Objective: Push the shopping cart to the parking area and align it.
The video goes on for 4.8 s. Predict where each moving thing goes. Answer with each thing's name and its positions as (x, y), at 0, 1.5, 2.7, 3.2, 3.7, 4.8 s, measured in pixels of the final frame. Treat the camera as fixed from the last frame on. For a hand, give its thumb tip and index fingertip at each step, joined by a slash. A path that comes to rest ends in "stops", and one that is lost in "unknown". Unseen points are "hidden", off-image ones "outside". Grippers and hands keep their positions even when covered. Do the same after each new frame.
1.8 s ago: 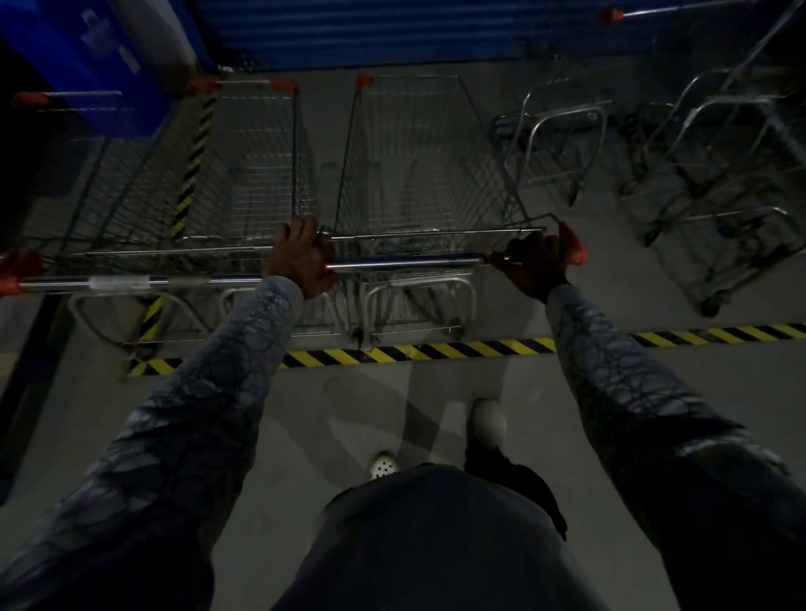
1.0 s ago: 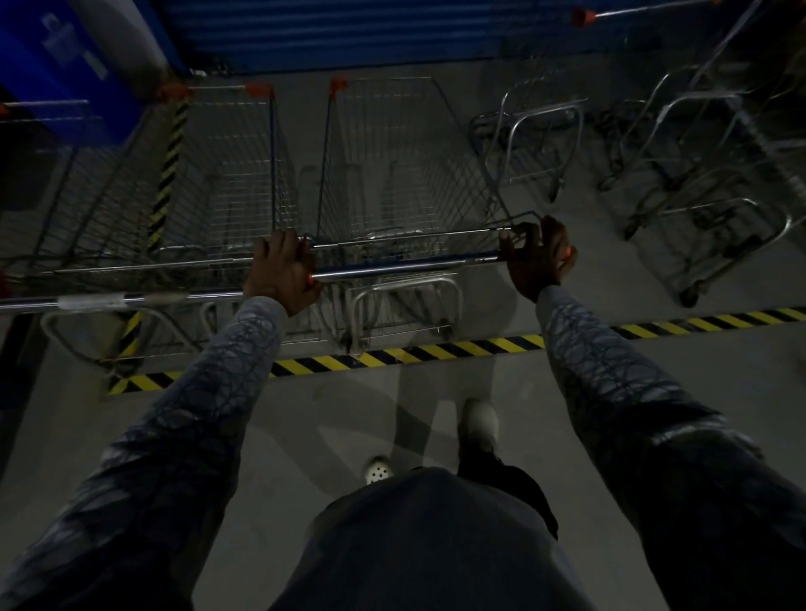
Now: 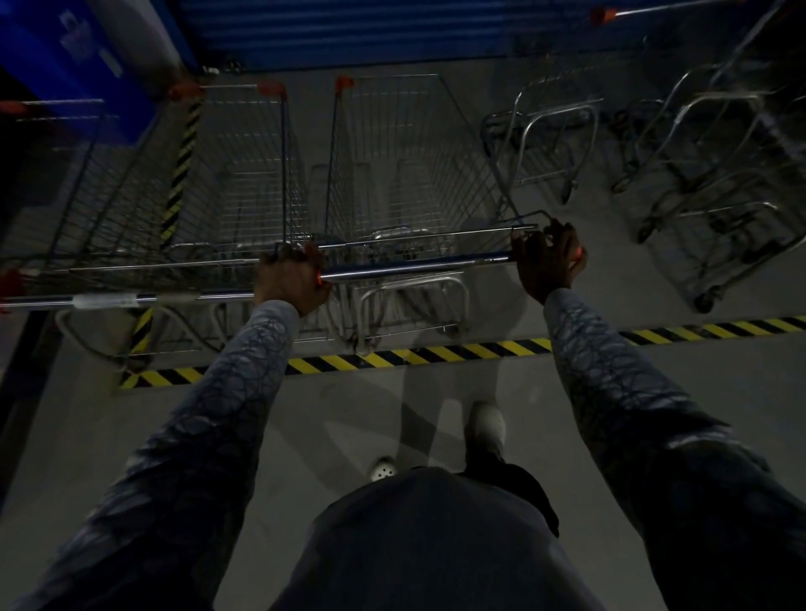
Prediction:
wire shopping cart with orange front-left corner: (407, 199) (407, 204) (406, 206) (407, 208) (405, 209) (425, 204)
left hand: (324, 289)/(308, 250) (366, 267)/(345, 262) (324, 274)/(312, 269) (384, 300)/(370, 287) (308, 261)/(281, 259) (296, 264)/(276, 251)
right hand: (518, 237)/(525, 247) (523, 250)/(532, 253) (525, 255)/(532, 257) (523, 257)/(532, 258) (519, 258)/(544, 248) (520, 264)/(528, 266)

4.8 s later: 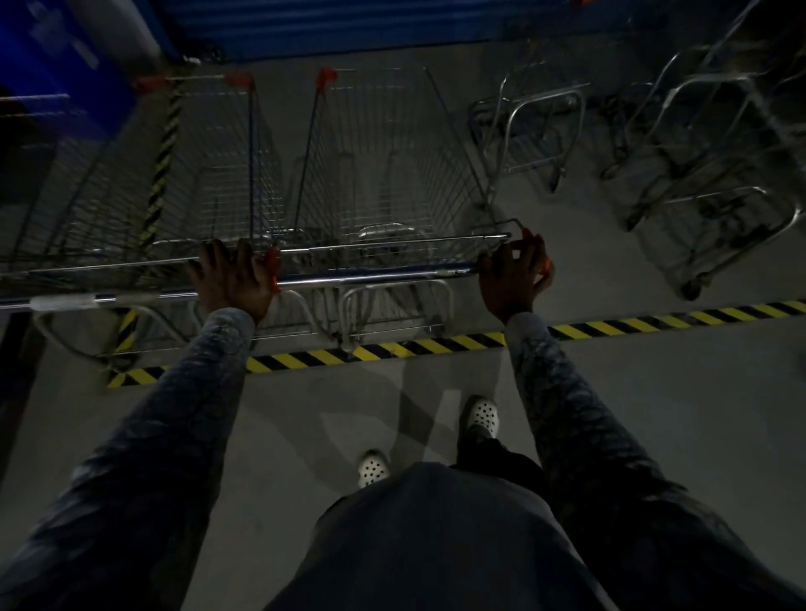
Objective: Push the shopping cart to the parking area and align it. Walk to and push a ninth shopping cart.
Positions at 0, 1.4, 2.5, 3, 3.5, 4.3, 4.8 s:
wire shopping cart with orange front-left corner: (388, 199) (322, 211) stops
wire shopping cart with orange front-right corner: (554, 73) (554, 73) (570, 26) outside outside outside (525, 31)
left hand: (257, 264)/(239, 251) (565, 154)/(537, 151) outside outside outside outside (573, 13)/(540, 29)
right hand: (486, 259)/(497, 260) (634, 172)/(635, 181) outside outside outside outside outside/(627, 5)

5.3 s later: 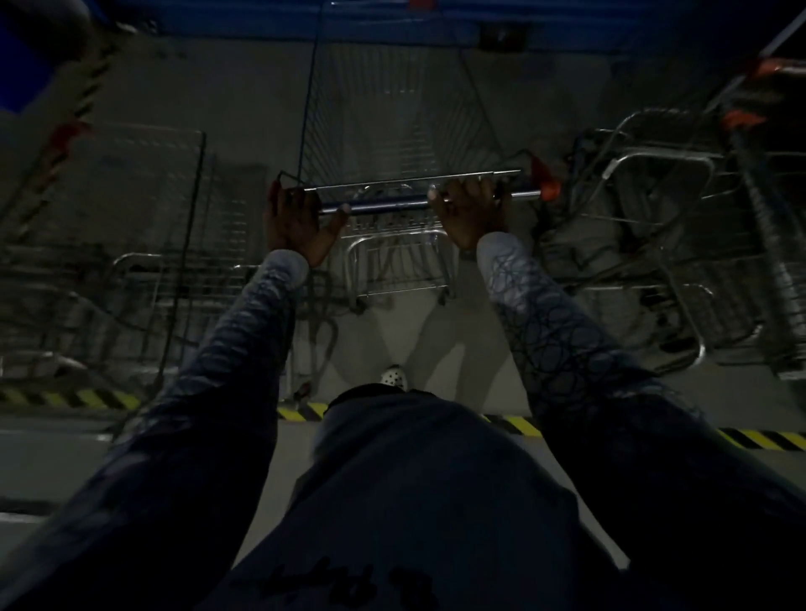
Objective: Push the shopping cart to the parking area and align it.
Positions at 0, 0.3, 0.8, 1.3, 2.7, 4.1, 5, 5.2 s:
wire shopping cart with orange front-right corner: (401, 139) (398, 245) (364, 367) (268, 491) (237, 507) (243, 490) (262, 486) (267, 490)
left hand: (345, 209)/(310, 210) (328, 301)/(295, 295) (296, 395)/(266, 377) (246, 481)/(219, 448) (150, 464)/(154, 427) (155, 444)/(146, 415) (157, 437)/(151, 409) (165, 451)/(148, 431)
right hand: (435, 197)/(447, 198) (428, 300)/(442, 280) (406, 397)/(431, 377) (368, 470)/(403, 441) (388, 494)/(431, 464) (388, 490)/(420, 479) (390, 492)/(419, 474) (397, 493)/(423, 473)

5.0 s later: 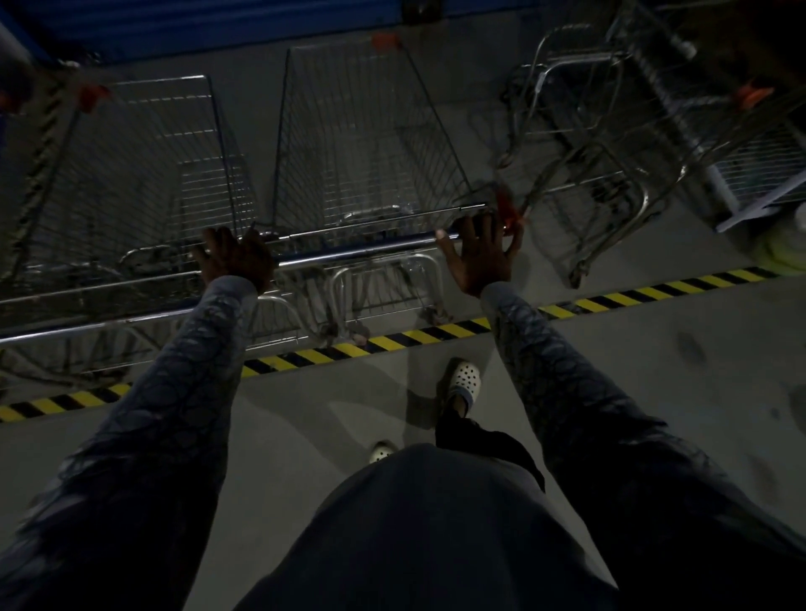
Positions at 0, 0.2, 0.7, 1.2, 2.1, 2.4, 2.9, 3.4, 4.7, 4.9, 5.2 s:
wire shopping cart with orange front-right corner: (371, 174) (373, 172) (370, 169) (366, 164) (399, 66) (389, 93) (373, 150) (368, 174) (362, 182) stops
left hand: (261, 251)/(247, 243) (269, 263)/(249, 258) (267, 262)/(249, 241) (282, 251)/(260, 252) (306, 134)/(294, 143) (313, 179)/(296, 183) (285, 231)/(268, 233) (274, 258)/(260, 261) (267, 282)/(253, 275) stops
right hand: (444, 235)/(459, 231) (449, 235)/(463, 227) (455, 234)/(466, 229) (458, 221)/(476, 216) (462, 119)/(483, 129) (469, 146)/(487, 155) (463, 204)/(478, 213) (462, 228)/(476, 237) (468, 238)/(473, 248) stops

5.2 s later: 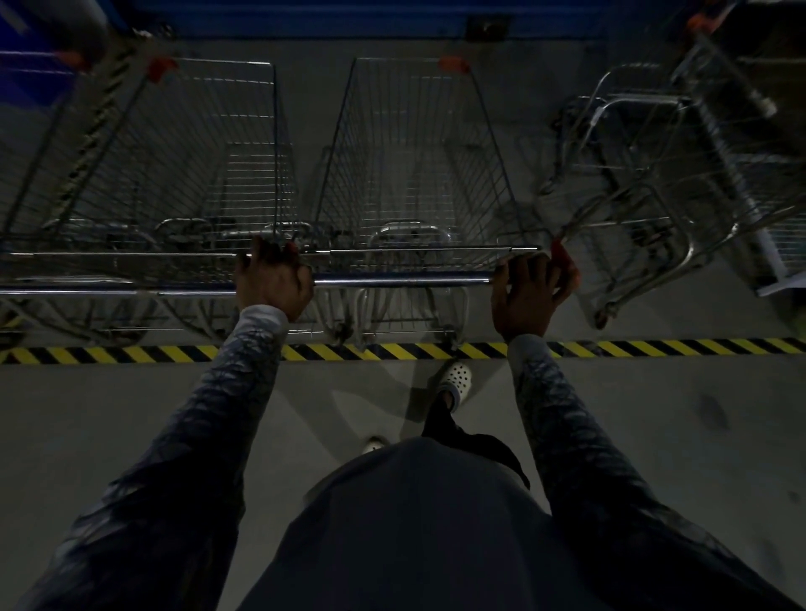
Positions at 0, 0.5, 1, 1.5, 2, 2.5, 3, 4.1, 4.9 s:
left hand: (301, 275)/(284, 269) (299, 266)/(283, 258) (302, 265)/(284, 251) (302, 262)/(289, 254) (301, 264)/(288, 253) (301, 265)/(286, 259) (298, 263)/(287, 261) (298, 265)/(278, 246) (387, 275)/(369, 268)
right hand: (510, 264)/(513, 273) (503, 260)/(506, 268) (505, 257)/(509, 261) (507, 251)/(508, 260) (507, 252)/(509, 258) (506, 253)/(506, 260) (503, 254)/(505, 261) (504, 254)/(505, 262) (503, 242)/(507, 252)

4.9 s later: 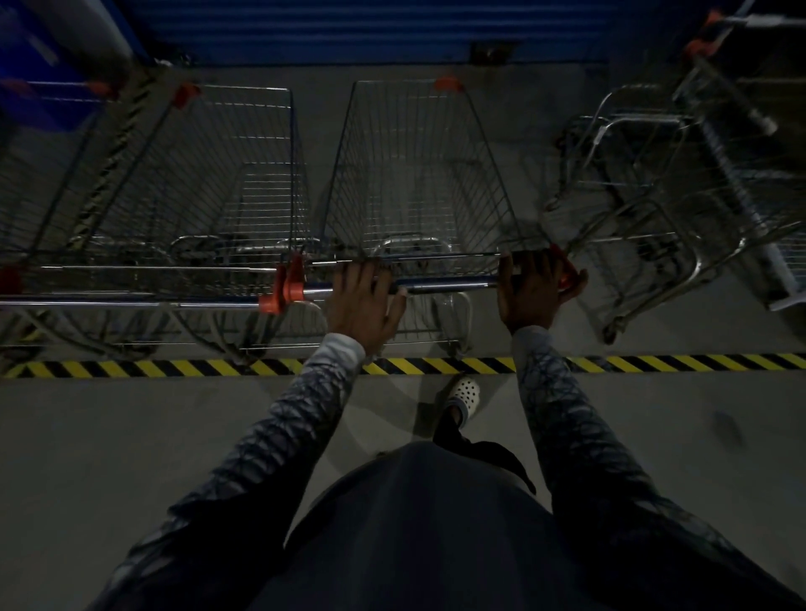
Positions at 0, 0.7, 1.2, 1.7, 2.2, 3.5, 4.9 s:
wire shopping cart with orange front-right corner: (416, 204) (424, 209) (427, 207) (429, 207) (433, 209) stops
left hand: (398, 289)/(380, 282) (307, 274)/(294, 277) (322, 281)/(302, 278) (320, 279)/(304, 272) (319, 274)/(298, 266) (321, 281)/(299, 257) (332, 276)/(306, 285)
right hand: (511, 258)/(515, 267) (524, 266)/(527, 286) (532, 266)/(535, 286) (533, 270)/(537, 289) (532, 274)/(535, 294) (531, 271)/(538, 290) (539, 267)/(541, 290)

